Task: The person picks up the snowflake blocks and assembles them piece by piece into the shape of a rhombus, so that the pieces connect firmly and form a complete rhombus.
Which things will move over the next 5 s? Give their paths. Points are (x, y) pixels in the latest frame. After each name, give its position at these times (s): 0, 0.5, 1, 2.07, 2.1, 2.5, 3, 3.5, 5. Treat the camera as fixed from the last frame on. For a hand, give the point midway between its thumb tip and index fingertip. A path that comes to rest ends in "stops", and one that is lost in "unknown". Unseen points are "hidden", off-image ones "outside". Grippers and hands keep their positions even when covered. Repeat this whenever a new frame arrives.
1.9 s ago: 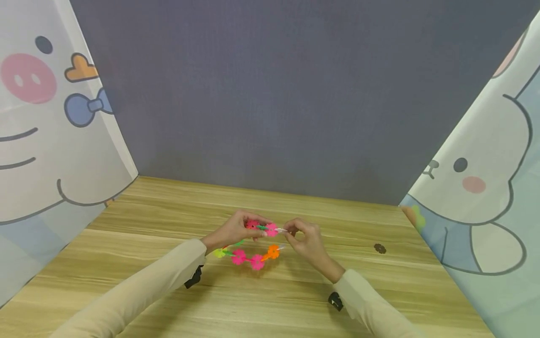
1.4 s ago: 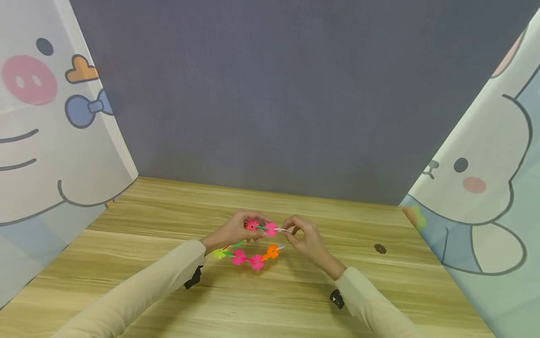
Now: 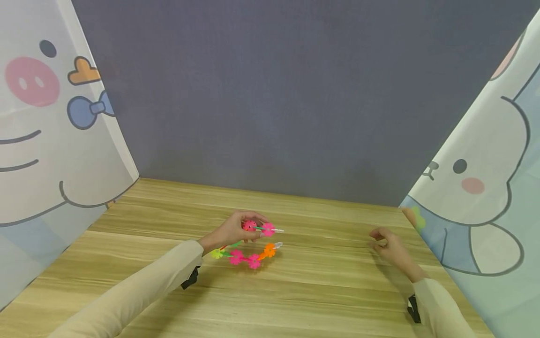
brown snowflake block: (380, 249) (380, 248) (381, 248) (338, 237) (335, 237) (310, 236) (295, 235) stops
right hand: (375, 244) (383, 255) (386, 254) (341, 237) (339, 237) (312, 236) (295, 235) (290, 234) (292, 231)

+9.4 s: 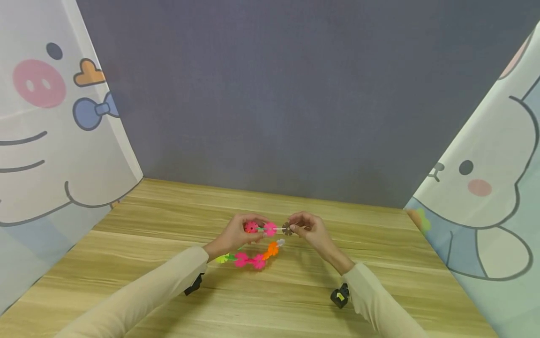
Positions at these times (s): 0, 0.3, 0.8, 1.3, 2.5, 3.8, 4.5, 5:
brown snowflake block: (288, 229) (287, 226) (287, 220) stops
right hand: (289, 227) (291, 228) (284, 238) (283, 238) (283, 229) (284, 222) (281, 225) (281, 226)

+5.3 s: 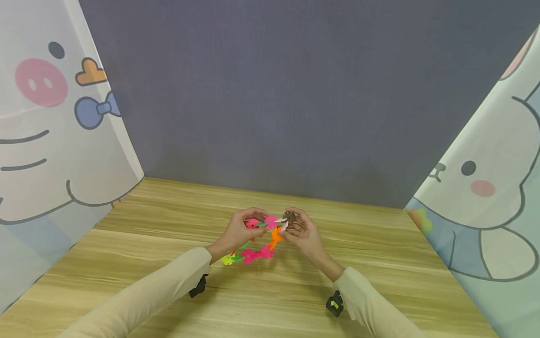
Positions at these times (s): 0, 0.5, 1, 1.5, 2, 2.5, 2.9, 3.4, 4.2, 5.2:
multicolored snowflake block assembly: (258, 239) (257, 241) (257, 240) (257, 240) (258, 240) (258, 238) (262, 233) (269, 235) (275, 231) (274, 234)
brown snowflake block: (289, 217) (289, 220) (289, 220) (289, 220) (290, 220) (287, 215) (285, 203) (278, 199) (278, 198) (276, 209)

